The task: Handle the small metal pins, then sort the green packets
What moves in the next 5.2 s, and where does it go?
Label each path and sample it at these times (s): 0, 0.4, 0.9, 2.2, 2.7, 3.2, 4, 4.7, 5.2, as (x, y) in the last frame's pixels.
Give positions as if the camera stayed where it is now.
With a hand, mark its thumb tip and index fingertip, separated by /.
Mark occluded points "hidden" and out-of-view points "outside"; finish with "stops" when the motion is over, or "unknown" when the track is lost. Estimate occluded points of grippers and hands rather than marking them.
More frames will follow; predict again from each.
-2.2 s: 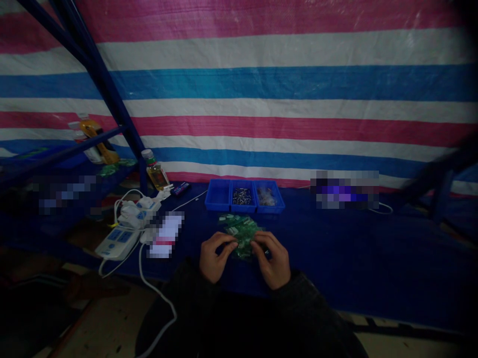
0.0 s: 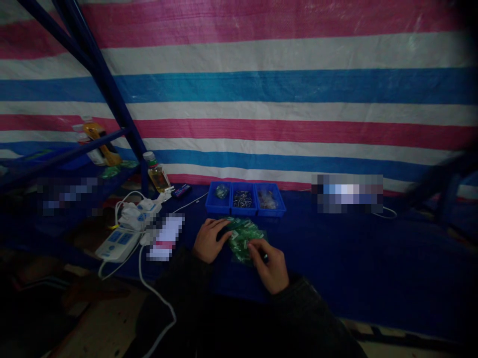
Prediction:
small green packet: hidden hidden (225, 219) (234, 232) (240, 237) (243, 244) stops
left hand: (232, 232)/(234, 223) (221, 229)/(230, 218) (219, 222)/(220, 218) (230, 233)/(225, 229) (228, 237)/(236, 235) (236, 241)/(233, 238) (235, 239)/(238, 239) (235, 241)/(238, 238) (235, 241)/(236, 243)
right hand: (251, 246)/(247, 249) (250, 247)/(246, 250) (251, 246)/(250, 241) (257, 246)/(253, 246) (252, 245)/(245, 239) (251, 245)/(249, 246) (256, 244)/(251, 243) (258, 244)/(252, 240) (254, 245)/(252, 246)

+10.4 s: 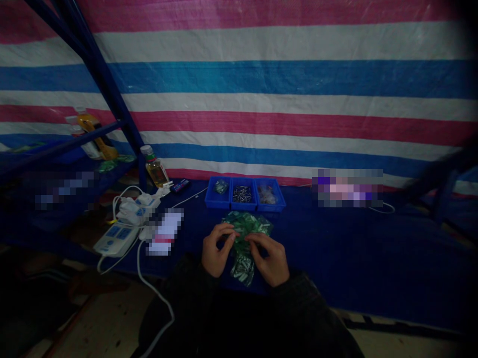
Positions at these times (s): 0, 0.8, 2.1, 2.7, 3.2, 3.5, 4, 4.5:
small green packet: (242, 268) (239, 282) (245, 241) (244, 238) stops
left hand: (235, 236)/(235, 230) (237, 290)/(245, 283) (239, 238)/(239, 240) (232, 233)/(237, 231) (236, 235)/(236, 233) (231, 233)/(238, 234) (237, 237)/(237, 239) (232, 234)/(240, 231)

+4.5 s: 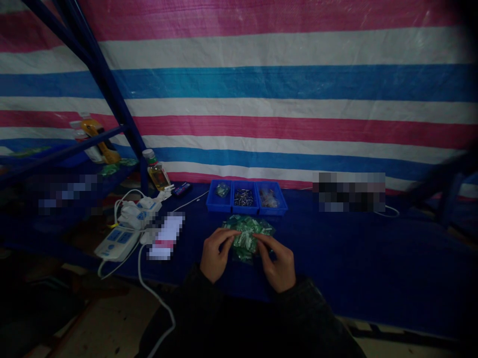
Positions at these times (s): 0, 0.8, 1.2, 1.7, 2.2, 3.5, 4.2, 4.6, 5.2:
small green packet: (246, 240) (246, 241) (246, 242) (245, 239) (246, 241) (220, 196) hidden hidden hidden
left hand: (234, 238)/(242, 235) (234, 237)/(240, 237) (236, 238)/(239, 238) (235, 237)/(238, 232) (235, 238)/(241, 237) (213, 198)/(209, 192) (222, 195)/(225, 189) unknown
right hand: (261, 243)/(252, 238) (259, 244)/(252, 241) (257, 244)/(253, 244) (259, 244)/(254, 240) (257, 243)/(253, 241) (251, 245)/(252, 255) (251, 246)/(251, 257) (267, 237)/(260, 238) (265, 237)/(263, 236)

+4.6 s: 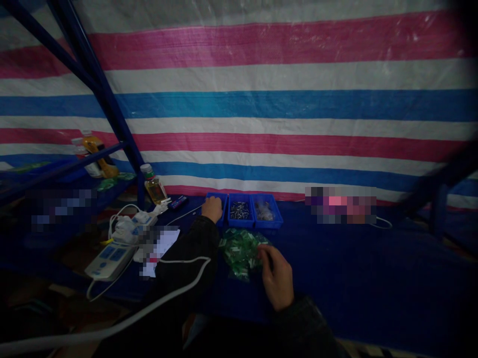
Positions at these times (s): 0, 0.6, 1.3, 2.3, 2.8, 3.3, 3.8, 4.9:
right hand: (263, 252)/(257, 253) (262, 252)/(260, 251) (255, 257)/(250, 254) (257, 262)/(249, 251) (251, 264)/(242, 257) (252, 264)/(246, 261) (252, 261)/(248, 261) (251, 262)/(252, 256)

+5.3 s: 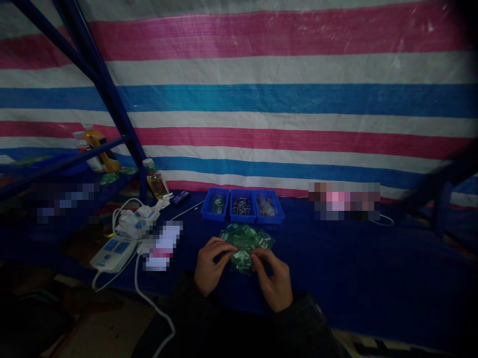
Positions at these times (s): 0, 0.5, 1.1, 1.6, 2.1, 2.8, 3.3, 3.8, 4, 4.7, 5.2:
small green packet: (242, 259) (241, 256) (242, 256) (241, 257) (241, 256) (216, 205) stops
left hand: (234, 252)/(238, 251) (232, 251)/(232, 252) (232, 251)/(237, 251) (233, 251)/(233, 252) (232, 250)/(235, 250) (213, 204)/(211, 196) (228, 220)/(231, 211) (228, 223)/(231, 211) (231, 236)/(236, 229) (239, 253)/(241, 247) (233, 248)/(235, 249)
right hand: (255, 258)/(251, 254) (254, 256)/(250, 257) (257, 257)/(247, 251) (253, 255)/(254, 247) (255, 258)/(248, 250) (252, 258)/(247, 251) (249, 259)/(243, 258) (257, 251)/(257, 245) (260, 251)/(262, 239) (257, 252)/(252, 249) (254, 254)/(255, 242)

